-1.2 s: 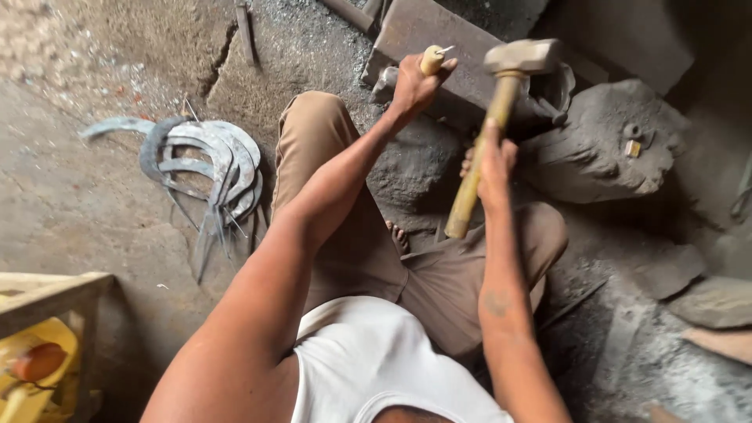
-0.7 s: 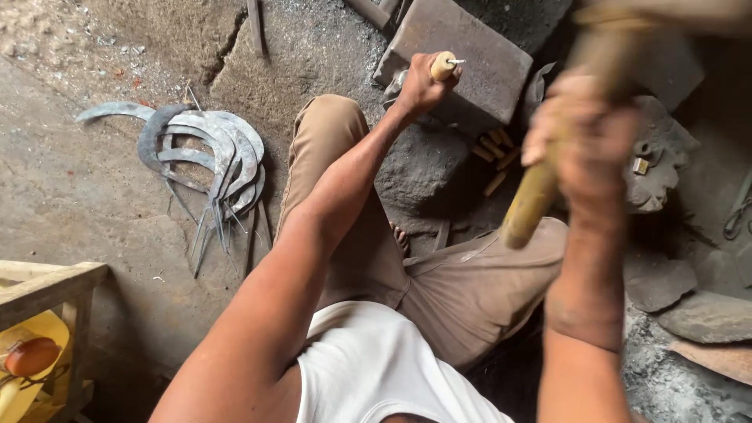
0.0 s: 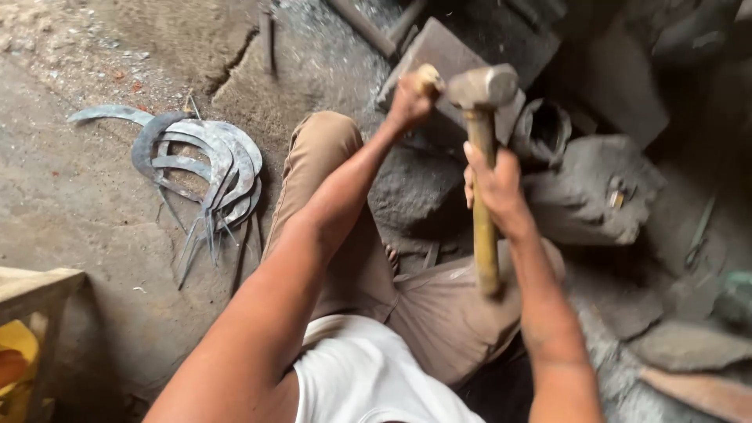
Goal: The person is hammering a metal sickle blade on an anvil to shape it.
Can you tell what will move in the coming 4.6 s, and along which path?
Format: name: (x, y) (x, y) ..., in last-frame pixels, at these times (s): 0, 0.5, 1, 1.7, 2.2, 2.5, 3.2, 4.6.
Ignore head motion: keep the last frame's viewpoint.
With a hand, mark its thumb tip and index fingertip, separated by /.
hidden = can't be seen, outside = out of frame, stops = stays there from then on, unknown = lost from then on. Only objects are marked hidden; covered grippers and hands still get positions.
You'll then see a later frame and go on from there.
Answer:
hammer with yellowish wooden handle: (483, 159) (500, 145) (485, 136) (461, 102) (460, 119) (481, 134) (497, 128) (515, 85)
sickle with wooden handle: (423, 88) (416, 129) (393, 151) (392, 130) (388, 132) (392, 115) (395, 62) (385, 71)
left hand: (447, 83)/(435, 85) (434, 98)/(426, 105) (427, 113)/(420, 130) (422, 82)/(418, 110) (419, 85)/(416, 109) (423, 85)/(412, 107) (378, 47)/(367, 50) (357, 40)/(362, 39)
right hand: (467, 145)/(473, 162) (509, 116)/(498, 133) (494, 94)/(485, 117) (453, 85)/(454, 111) (446, 101)/(452, 121) (470, 113)/(472, 136) (502, 103)/(491, 128) (518, 67)/(517, 78)

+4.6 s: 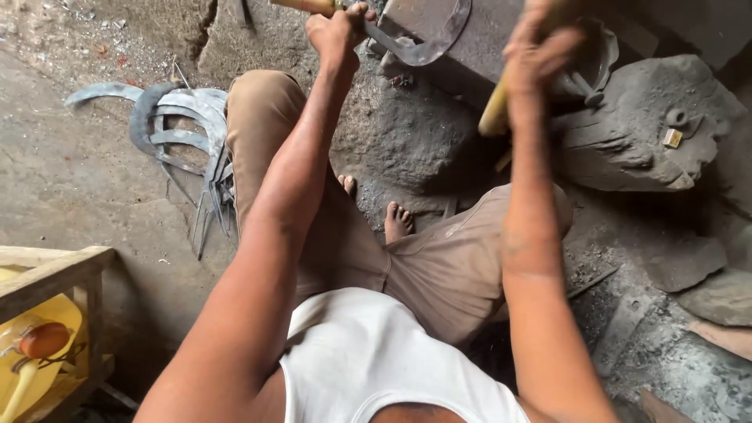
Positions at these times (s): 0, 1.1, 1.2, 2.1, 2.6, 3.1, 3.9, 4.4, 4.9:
hammer with yellowish wooden handle: (531, 41) (494, 61) (495, 63) (488, 75) (484, 72) (509, 45) (507, 34) (492, 104) (496, 116)
sickle with wooden handle: (385, 39) (387, 40) (386, 40) outside (416, 55) (429, 63) (425, 70) (433, 90) outside
left hand: (352, 6)/(357, 4) outside outside (370, 3)/outside (415, 55)/(402, 79) (429, 71)/(415, 107) (421, 82)/(407, 119) (413, 113)/(428, 95) (215, 38)/(225, 40)
right hand: (534, 20)/(534, 32) (488, 27)/(499, 45) (481, 31)/(490, 50) (476, 60)/(480, 85) (473, 55)/(477, 77) (498, 23)/(505, 45) (496, 14)/(500, 37) (473, 94)/(472, 104) (480, 113)/(505, 124)

